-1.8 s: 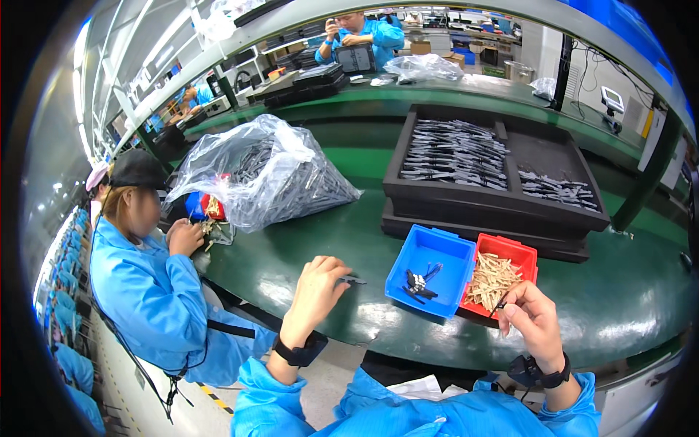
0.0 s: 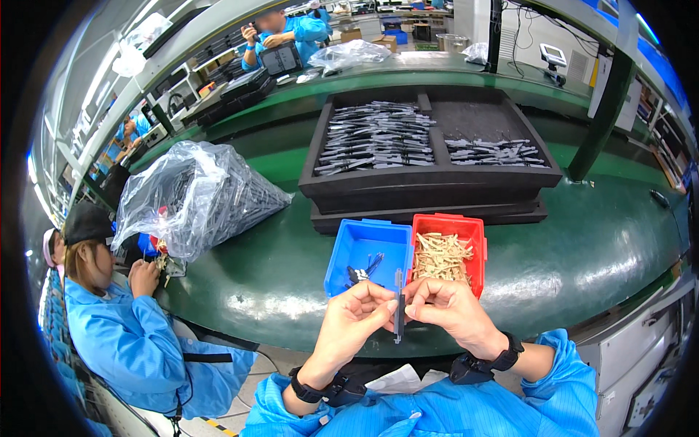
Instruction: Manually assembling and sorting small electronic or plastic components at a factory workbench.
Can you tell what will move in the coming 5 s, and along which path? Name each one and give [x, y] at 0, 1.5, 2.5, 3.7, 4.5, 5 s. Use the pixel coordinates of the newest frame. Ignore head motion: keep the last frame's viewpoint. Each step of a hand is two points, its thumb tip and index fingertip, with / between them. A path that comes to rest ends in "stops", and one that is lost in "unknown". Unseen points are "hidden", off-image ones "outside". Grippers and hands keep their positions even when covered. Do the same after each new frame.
long grey plastic strip: [400, 307] [385, 288] [393, 285] [399, 265] [397, 273] [402, 268]
small black clip part: [402, 309] [393, 305] [401, 293] hidden hidden hidden
right hand: [409, 309]/[413, 310] [401, 318]/[406, 280] [408, 309]/[403, 302] [413, 285]/[404, 285] [411, 295]/[406, 294] [415, 292]/[410, 286]

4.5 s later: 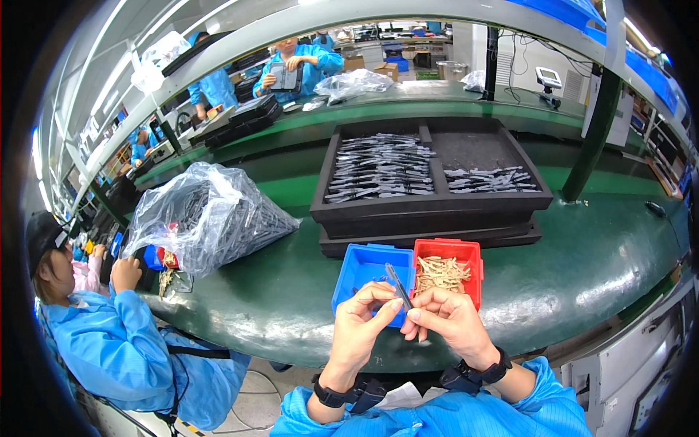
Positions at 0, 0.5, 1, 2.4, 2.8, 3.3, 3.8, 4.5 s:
long grey plastic strip: [401, 291] [405, 287] [428, 274] hidden hidden hidden hidden hidden
left hand: [400, 307]/[400, 300] [404, 304]/[403, 299] [412, 305]/[407, 286] [365, 298]/[368, 294] [367, 298]/[369, 297] [358, 294]/[365, 285] stops
right hand: [413, 312]/[408, 311] [417, 309]/[412, 304] [445, 287]/[440, 287] unknown

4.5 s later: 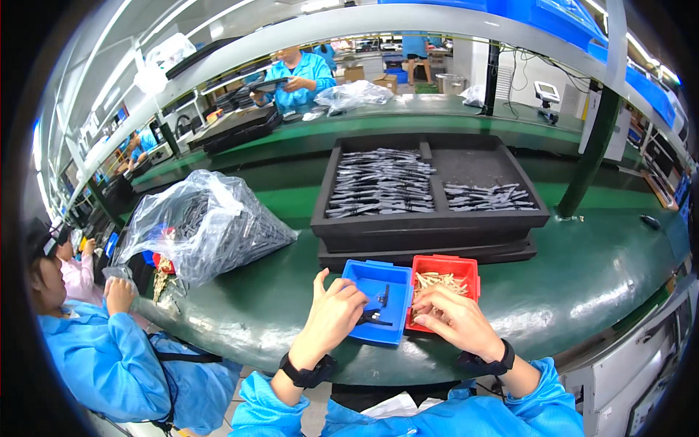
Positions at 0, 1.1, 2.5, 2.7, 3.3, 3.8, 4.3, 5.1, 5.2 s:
bunch of small black parts: [372, 314] [383, 316] [366, 249] [370, 245] [300, 182] [392, 207] [464, 222] [329, 300] [321, 294]
small beige plastic piece: hidden hidden [386, 248] [391, 244] [322, 168] [405, 196] [473, 213] hidden hidden
small clear zip bag with label: hidden hidden hidden hidden hidden hidden [139, 65] [250, 301] [255, 296]
left hand: [361, 307]/[363, 303] [383, 299]/[383, 294] [367, 266]/[363, 261] [367, 260]/[362, 252] [228, 199]/[211, 182] [154, 78]/[147, 87] [134, 65]/[134, 69] [245, 298]/[252, 298] [245, 293]/[253, 289]
right hand: [421, 319]/[421, 309] [430, 322]/[430, 307] [374, 261]/[363, 256] [371, 256]/[361, 248] [306, 183]/[296, 196] [392, 217]/[385, 228] [457, 228]/[449, 238] [328, 301]/[332, 313] [321, 294]/[325, 307]

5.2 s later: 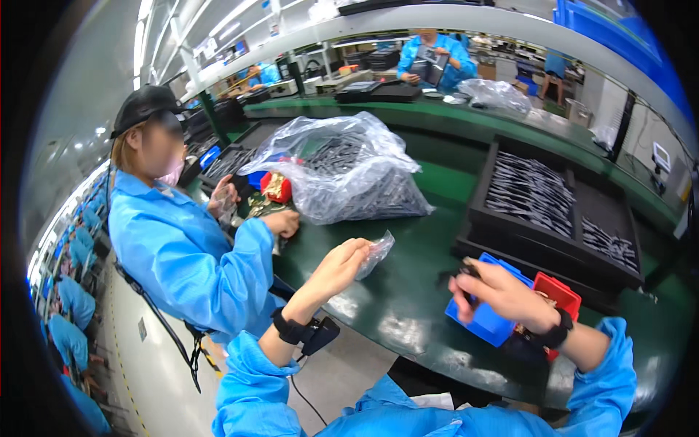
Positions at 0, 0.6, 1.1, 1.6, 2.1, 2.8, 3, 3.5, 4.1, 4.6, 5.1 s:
bunch of small black parts: [464, 277] [396, 259] [395, 261] [394, 262] [392, 264] [396, 264] [398, 266] [376, 260] [382, 275] stops
small clear zip bag with label: [375, 255] [395, 276] [405, 269] [404, 272] [393, 250] [398, 250] [401, 252] [378, 244] [381, 259] stops
left hand: [368, 248]/[373, 248] [384, 258]/[391, 264] [401, 249]/[398, 252] [399, 247]/[396, 248] [377, 222]/[375, 227] [394, 247]/[385, 224] [390, 245]/[384, 234] [352, 229]/[352, 220] [378, 248]/[370, 225] [384, 242]/[378, 237] [385, 243]/[380, 238]
right hand: [460, 277]/[455, 291] [409, 260]/[408, 256] [418, 265]/[420, 263] [409, 267]/[413, 268] [401, 248]/[404, 244] [404, 237]/[401, 231] [398, 235]/[399, 231] [412, 230]/[411, 223] [399, 236]/[400, 235] [397, 233]/[399, 233] [391, 238]/[396, 237]

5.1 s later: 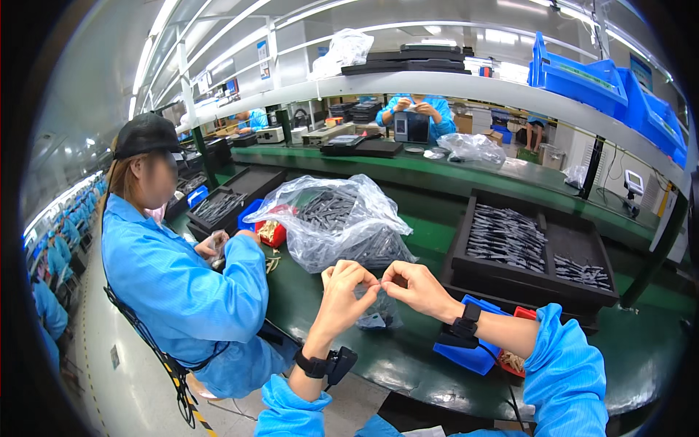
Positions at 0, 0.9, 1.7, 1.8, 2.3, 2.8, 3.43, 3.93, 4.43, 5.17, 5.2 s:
bunch of small black parts: [375, 320] [380, 320] [383, 319] [382, 318] [384, 319] [384, 320] [386, 320] [380, 327] [425, 309] [463, 326] [463, 326]
small clear zip bag with label: [377, 308] [381, 308] [384, 308] [383, 307] [385, 308] [386, 309] [385, 306] [381, 313] [428, 289] [458, 320] [458, 320]
large clear zip bag of labelled packets: [342, 52] [342, 52] [342, 52] [342, 52] [342, 52] [342, 52] [342, 52] [342, 52] [342, 52] [316, 57] [315, 57]
left hand: [378, 289]/[373, 285] [377, 289]/[373, 285] [377, 288]/[373, 284] [375, 288]/[371, 285] [375, 285]/[371, 283] [375, 285]/[372, 282] [357, 293]/[352, 293] [358, 293]/[356, 288] [324, 80]/[327, 59] [290, 58]/[289, 60] [286, 57]/[285, 59]
right hand: [384, 285]/[387, 284] [382, 285]/[384, 284] [384, 283]/[388, 282] [384, 283]/[389, 282] [384, 282]/[388, 281] [382, 283]/[387, 282] [391, 281]/[398, 282] [393, 315]/[391, 308] [442, 285]/[437, 286] [479, 309]/[470, 309] [479, 309]/[470, 310]

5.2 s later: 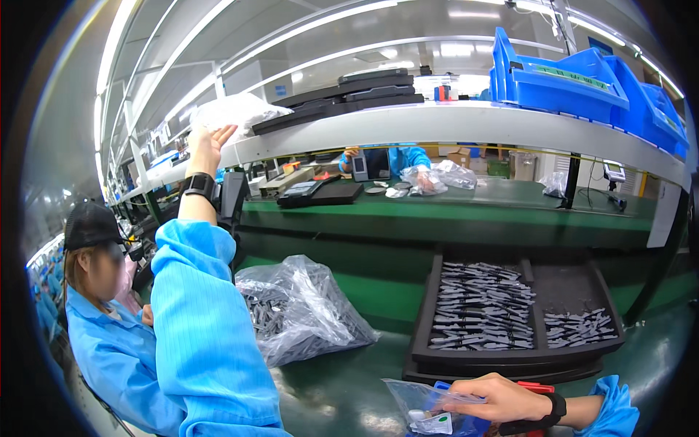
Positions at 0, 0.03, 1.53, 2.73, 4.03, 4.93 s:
small clear zip bag with label: [430, 408] [430, 408] [372, 381] stops
large clear zip bag of labelled packets: [237, 114] [235, 114] [322, 402] [326, 389] [326, 396] [312, 391]
left hand: [209, 119]/[212, 120] [204, 119]/[208, 120] [274, 378]/[286, 376] [300, 413]/[297, 402] [284, 397]/[279, 377] [259, 363]/[261, 363]
right hand: [448, 409]/[439, 405] [449, 409]/[439, 405] [383, 384]/[380, 346] [342, 414]/[346, 401] [366, 392]/[381, 372] [378, 400]/[370, 399]

